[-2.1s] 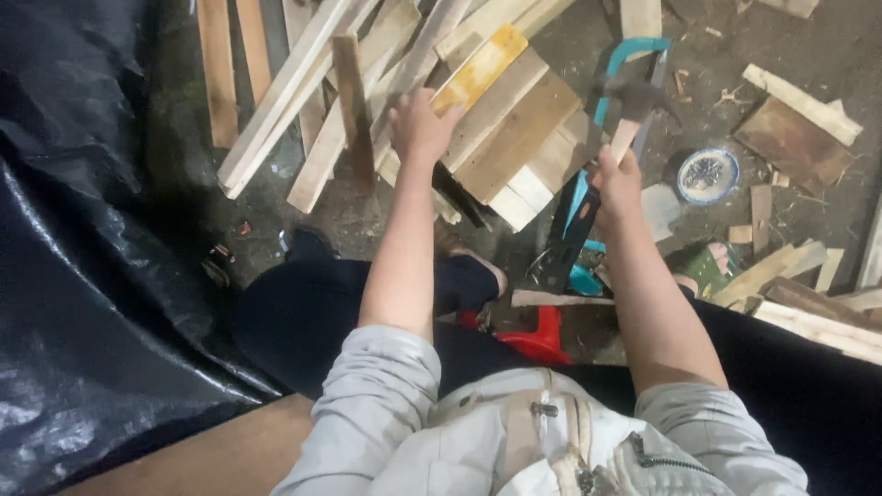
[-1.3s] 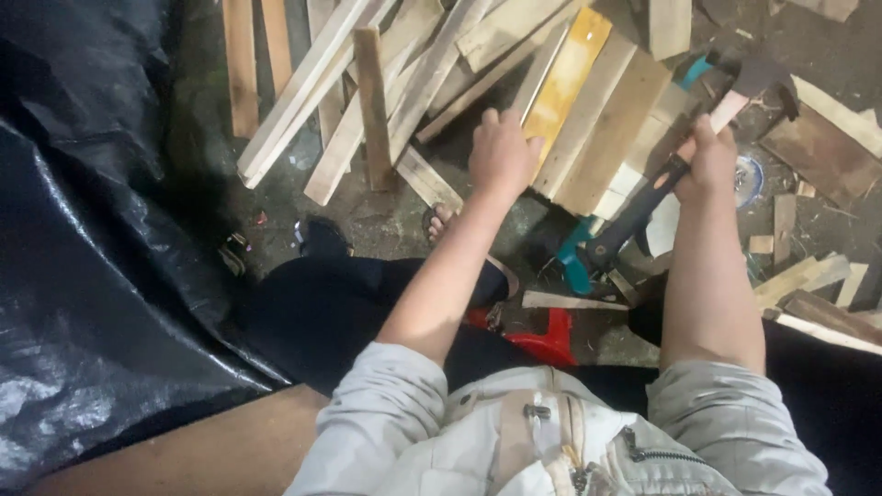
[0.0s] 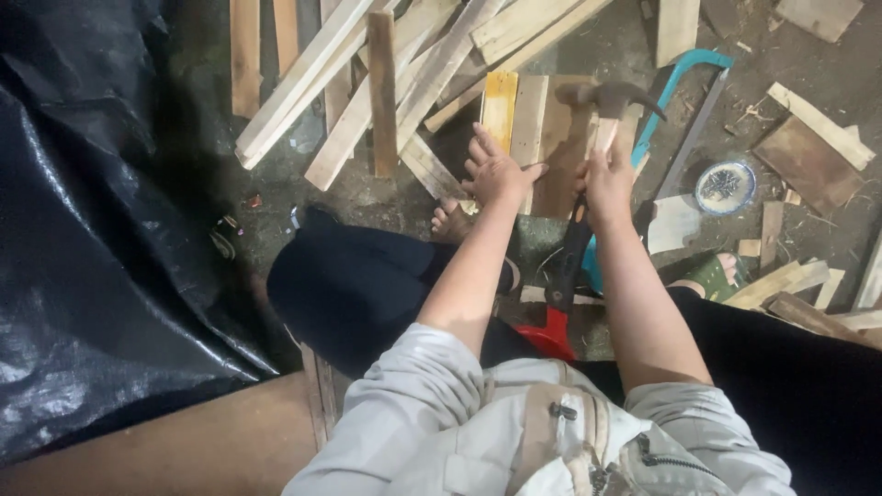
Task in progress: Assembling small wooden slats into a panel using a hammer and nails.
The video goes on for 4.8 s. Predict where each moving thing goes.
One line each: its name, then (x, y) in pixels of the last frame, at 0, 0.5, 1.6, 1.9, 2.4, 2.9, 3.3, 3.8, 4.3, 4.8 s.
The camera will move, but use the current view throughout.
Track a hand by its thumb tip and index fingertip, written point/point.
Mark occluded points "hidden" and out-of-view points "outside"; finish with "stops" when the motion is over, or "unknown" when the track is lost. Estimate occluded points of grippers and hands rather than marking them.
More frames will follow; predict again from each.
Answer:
wooden slat panel with one yellow slat: (554, 143) (555, 144) (553, 138) (554, 140) (552, 146) (554, 135) (552, 133) (553, 130) stops
claw hammer with black grip: (590, 190) (594, 179) (617, 166) (594, 170) (609, 172) (621, 161) (624, 154) (599, 159) (595, 150) (604, 147)
right hand: (602, 150)/(618, 137) (589, 158)/(617, 130) (605, 148)/(642, 122) (587, 155)/(612, 123) (600, 144)/(631, 113) (606, 141)/(640, 106) (608, 134)/(645, 95) (593, 131)/(616, 99) (582, 129)/(600, 91) (586, 120)/(613, 81)

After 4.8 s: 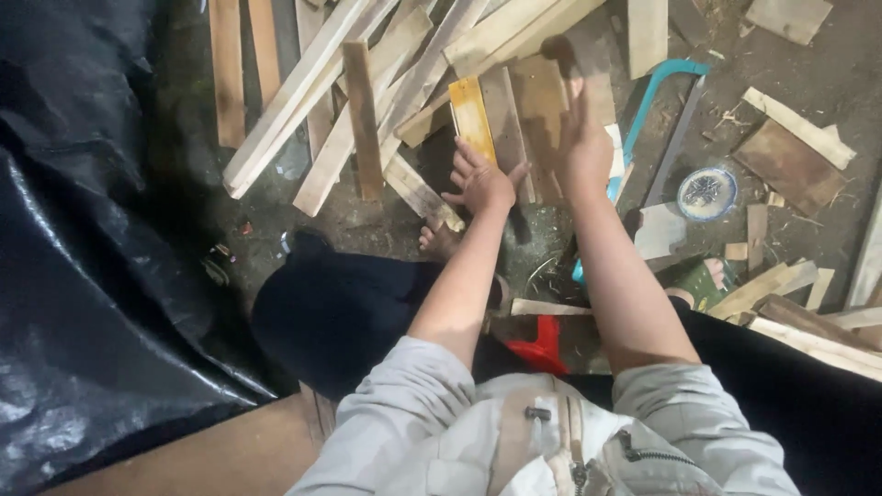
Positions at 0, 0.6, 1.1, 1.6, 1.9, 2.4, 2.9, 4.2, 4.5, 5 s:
claw hammer with black grip: (583, 145) (660, 192) (651, 225) (644, 236) stops
left hand: (530, 162)/(456, 136) (527, 163)/(458, 136) (521, 165)/(454, 137) (514, 168)/(449, 141) stops
right hand: (562, 120)/(584, 79) (659, 187)/(676, 153) (644, 209)/(658, 186) (694, 225)/(697, 216) (684, 226)/(690, 208) (682, 233)/(680, 216) (685, 229)/(685, 220) (710, 214)/(720, 207) (679, 227)/(683, 212) (681, 224)/(680, 213)

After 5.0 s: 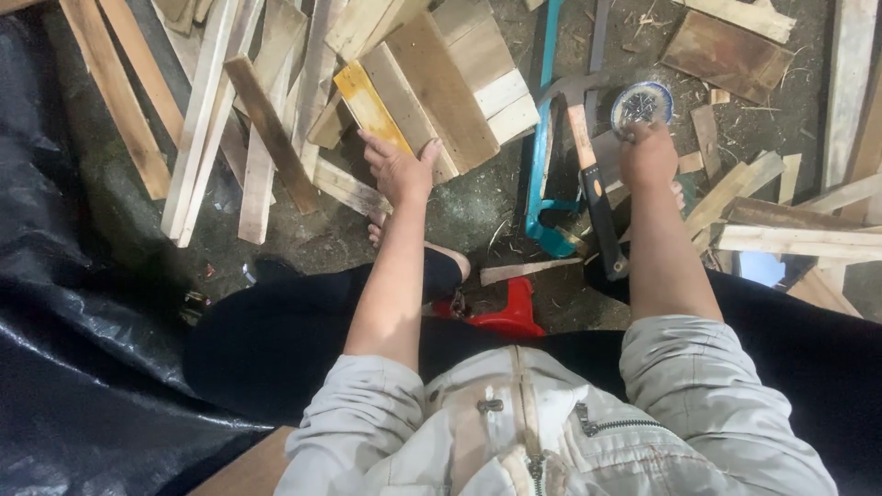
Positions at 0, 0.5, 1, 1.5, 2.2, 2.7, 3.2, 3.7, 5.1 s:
right hand: (629, 145)/(626, 133) (648, 129)/(652, 125) (655, 114)/(662, 113) (664, 120)/(670, 118) (639, 145)/(636, 130) (629, 141)/(630, 118) (630, 144)/(628, 124) (634, 139)/(632, 122) (631, 132)/(648, 126)

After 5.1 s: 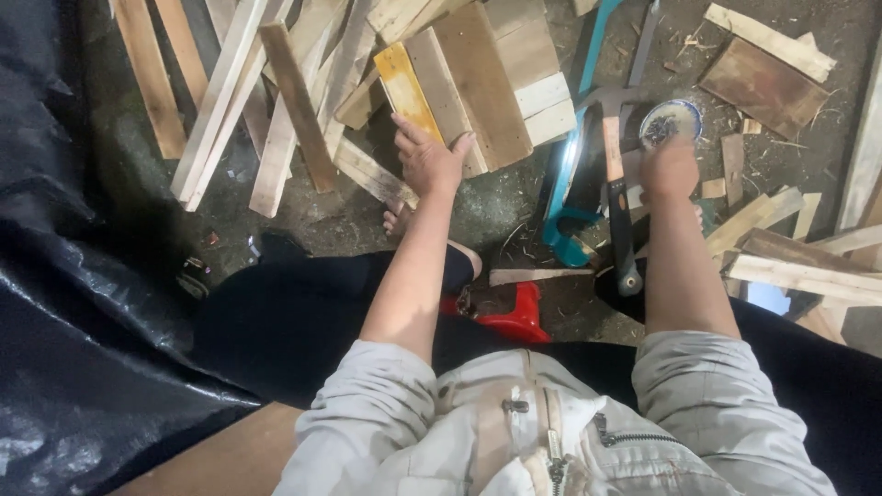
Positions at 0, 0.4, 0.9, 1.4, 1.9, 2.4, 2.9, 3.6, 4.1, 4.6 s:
claw hammer with black grip: (616, 183) (616, 183) (616, 183) (616, 183) (616, 183) (598, 172) (614, 171) (544, 178) (554, 189) (559, 192)
small metal nail: hidden (617, 112) (508, 121) (485, 113) hidden hidden hidden hidden hidden hidden
left hand: (471, 136)/(393, 116) (474, 124)/(398, 109) (507, 132)/(500, 124) (492, 116)/(487, 114) (494, 138)/(491, 140) (492, 139)/(486, 143) (491, 141)/(485, 139) (490, 132)/(484, 118) (487, 129)/(487, 130) (504, 131)/(499, 131)
right hand: (656, 152)/(672, 148) (618, 109)/(621, 103) (516, 119)/(523, 119) (542, 118)/(542, 113) (620, 159)/(617, 155) (602, 169)/(617, 159) (613, 154)/(624, 145) (555, 188)/(566, 190) (561, 193)/(570, 195) (560, 195)/(568, 198)

